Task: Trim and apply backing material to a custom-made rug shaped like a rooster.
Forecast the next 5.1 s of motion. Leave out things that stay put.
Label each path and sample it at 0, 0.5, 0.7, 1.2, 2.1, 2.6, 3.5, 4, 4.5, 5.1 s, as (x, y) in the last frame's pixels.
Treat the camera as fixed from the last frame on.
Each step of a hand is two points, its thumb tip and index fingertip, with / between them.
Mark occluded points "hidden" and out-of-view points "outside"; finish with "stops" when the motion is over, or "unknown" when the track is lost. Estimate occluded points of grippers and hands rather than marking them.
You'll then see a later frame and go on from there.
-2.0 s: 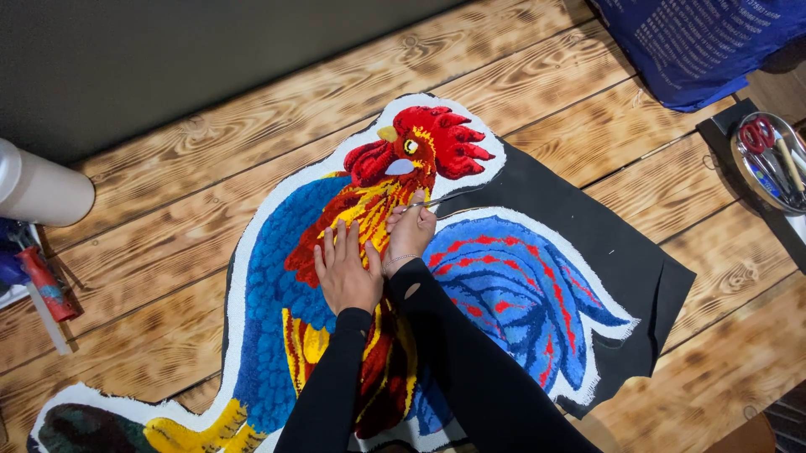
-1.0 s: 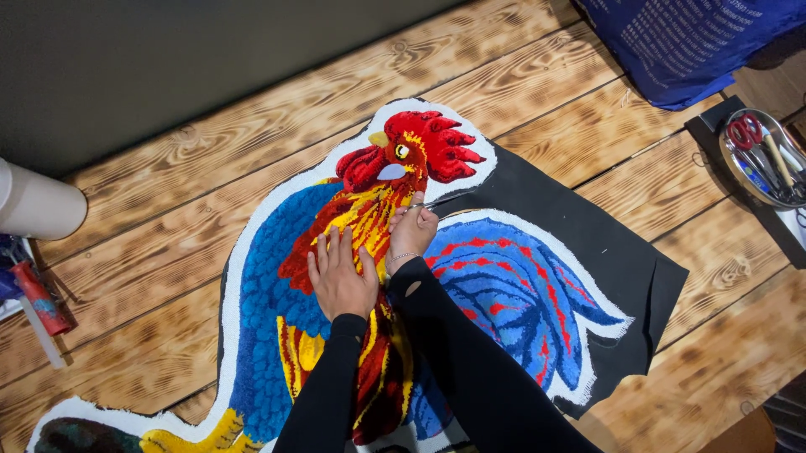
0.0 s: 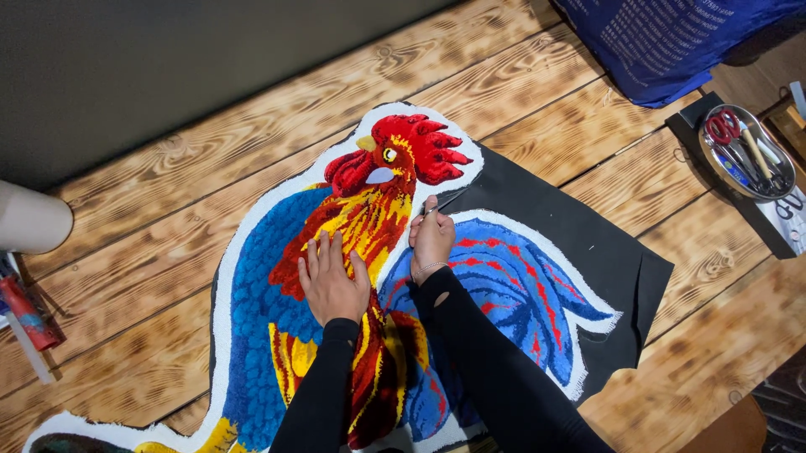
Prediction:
small silver scissors: (441, 205) (451, 203) (451, 205) (463, 200) (482, 192) (495, 188) (505, 182) (511, 173) (621, 173) (627, 183)
black backing offcut: (576, 239) (576, 239) (576, 239) (576, 239) (576, 239) (576, 239) (576, 239) (576, 239) (576, 239) (594, 261)
left hand: (354, 254)/(335, 234) (354, 254)/(336, 234) (354, 254)/(336, 235) (355, 255)/(336, 235) (355, 255)/(337, 236) (356, 255)/(338, 235) (358, 255)/(340, 236) (358, 257)/(339, 237) (355, 260)/(337, 240) (378, 265)/(347, 242)
right hand: (434, 197)/(426, 214) (444, 194)/(436, 216) (442, 197)/(439, 213) (453, 195)/(451, 210) (475, 191)/(476, 213) (488, 186)/(494, 203) (501, 188)/(510, 197) (508, 180)/(516, 186) (617, 199)/(629, 194) (617, 311)/(627, 319)

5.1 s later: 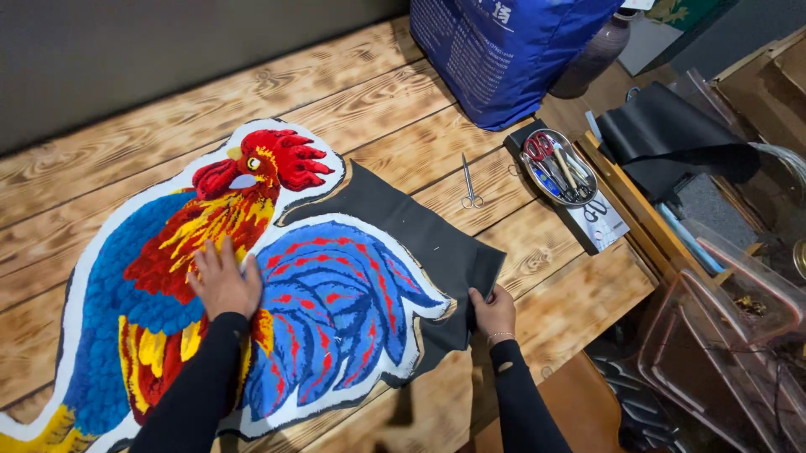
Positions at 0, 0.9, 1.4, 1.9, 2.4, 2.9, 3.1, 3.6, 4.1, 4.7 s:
black backing offcut: (435, 245) (556, 247) (524, 221) (517, 219) (493, 247) (490, 259) (489, 254) (649, 155) (674, 114) (678, 133)
colorful tufted rooster rug: (208, 302) (208, 302) (208, 302) (208, 302) (208, 302) (208, 302) (208, 302) (208, 302) (208, 302) (245, 327)
left hand: (249, 259)/(221, 239) (425, 238)/(418, 230) (455, 279)/(433, 274) (444, 263)/(439, 264) (442, 289)/(442, 281) (443, 298)/(431, 271) (475, 283)/(461, 253) (503, 263)/(501, 242) (412, 298)/(411, 290) (242, 396)/(226, 394)
right hand: (471, 291)/(482, 298) (583, 272)/(600, 252) (471, 241)/(491, 213) (468, 254)/(494, 220) (477, 265)/(488, 241) (494, 251)/(505, 232) (482, 248)/(480, 244) (659, 146)/(655, 141) (707, 107)/(715, 78) (440, 239)/(444, 217)

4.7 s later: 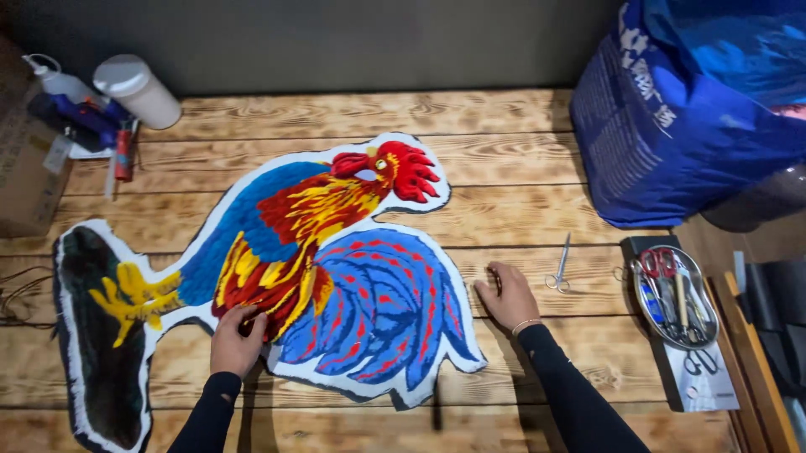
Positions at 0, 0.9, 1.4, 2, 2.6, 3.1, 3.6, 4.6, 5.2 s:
colorful tufted rooster rug: (292, 264) (289, 269) (332, 266) (282, 267) (305, 260) (305, 260) (305, 260) (305, 260) (314, 257)
left hand: (262, 315)/(254, 307) (99, 360)/(66, 383) (131, 344)/(114, 358) (114, 337)/(126, 338) (101, 305)/(113, 310) (110, 253)/(124, 251) (135, 236)/(114, 222) (133, 237)/(108, 234) (142, 237)/(127, 233)
right hand: (478, 283)/(492, 266) (475, 303)/(481, 311) (514, 313)/(523, 318) (142, 300)/(158, 267) (119, 301)/(136, 262) (119, 303)/(135, 263) stops

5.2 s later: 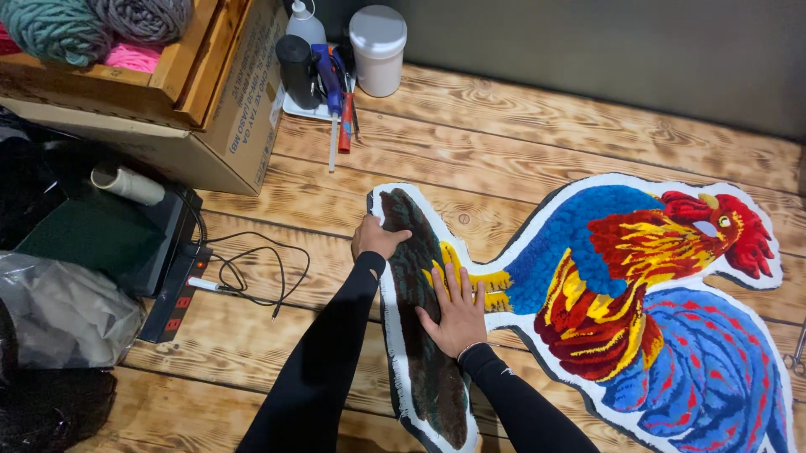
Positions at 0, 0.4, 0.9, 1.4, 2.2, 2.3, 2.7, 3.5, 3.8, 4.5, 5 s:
left hand: (409, 234)/(376, 222) (426, 235)/(411, 219) (457, 307)/(468, 261) (451, 316)/(474, 289) (442, 318)/(471, 286) (444, 321)/(470, 285) (462, 338)/(468, 281) (462, 309)/(466, 277) (457, 308)/(463, 277) (466, 316)/(472, 282) (472, 322)/(470, 279)
right hand: (419, 310)/(437, 268) (417, 309)/(436, 269) (427, 323)/(440, 310) (429, 319)/(436, 283) (430, 322)/(436, 288) (429, 322)/(434, 288) (449, 328)/(452, 293) (471, 313)/(469, 289) (471, 343)/(465, 306) (468, 356)/(475, 316) (463, 360)/(477, 323)

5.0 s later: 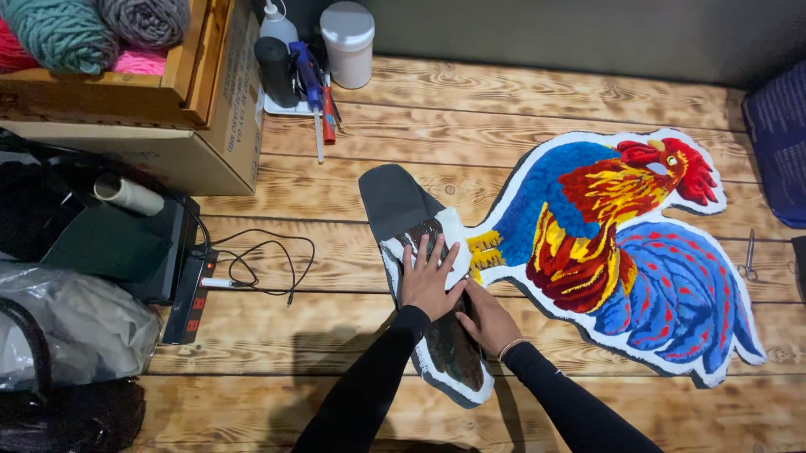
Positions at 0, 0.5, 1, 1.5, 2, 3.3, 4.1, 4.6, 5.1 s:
colorful tufted rooster rug: (594, 252) (592, 248) (598, 246) (600, 245) (608, 244) (686, 262) (647, 202) (710, 28) (741, 344)
black rooster-shaped backing sheet: (395, 201) hidden hidden hidden hidden (582, 187) (652, 7) (554, 89) (549, 230)
left hand: (463, 280)/(456, 241) (388, 222)/(360, 218) (429, 292)/(407, 297) (418, 275)/(389, 277) (428, 259)/(402, 256) (564, 269)/(543, 253) (554, 246)/(543, 251) (540, 222)/(561, 149) (523, 322)/(529, 293)
right hand: (459, 316)/(468, 280) (449, 322)/(447, 295) (435, 323)/(451, 295) (432, 325)/(451, 294) (411, 315)/(453, 272) (674, 166)/(653, 163) outside outside/(797, 138) (736, 258)/(717, 261)

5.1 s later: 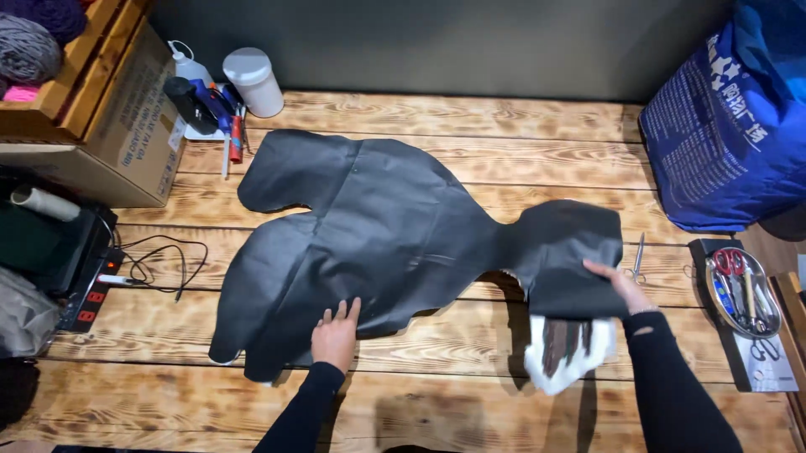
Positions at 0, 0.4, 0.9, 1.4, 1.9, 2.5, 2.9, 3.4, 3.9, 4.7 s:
colorful tufted rooster rug: (567, 350) (526, 376) hidden hidden hidden hidden hidden hidden hidden hidden
black rooster-shaped backing sheet: (384, 239) (385, 245) (382, 245) (400, 247) (468, 218) (439, 221) (439, 217) (464, 216) (514, 212) (466, 237)
left hand: (346, 326)/(355, 298) (348, 342)/(366, 302) (346, 343)/(369, 308) (351, 335)/(379, 303) (388, 250)/(414, 239) (342, 259)/(343, 222) (378, 246)/(377, 249) (403, 241)/(394, 245) (440, 191)/(433, 192) (318, 297)/(332, 280)
right hand: (586, 262)/(574, 266) (556, 302)/(550, 303) (559, 317)/(563, 325) (585, 336)/(583, 336) (591, 382)/(591, 381) (556, 413)/(569, 433) (559, 230)/(578, 228) (552, 215)/(550, 219) (588, 259)/(582, 270) (395, 410)/(394, 392)

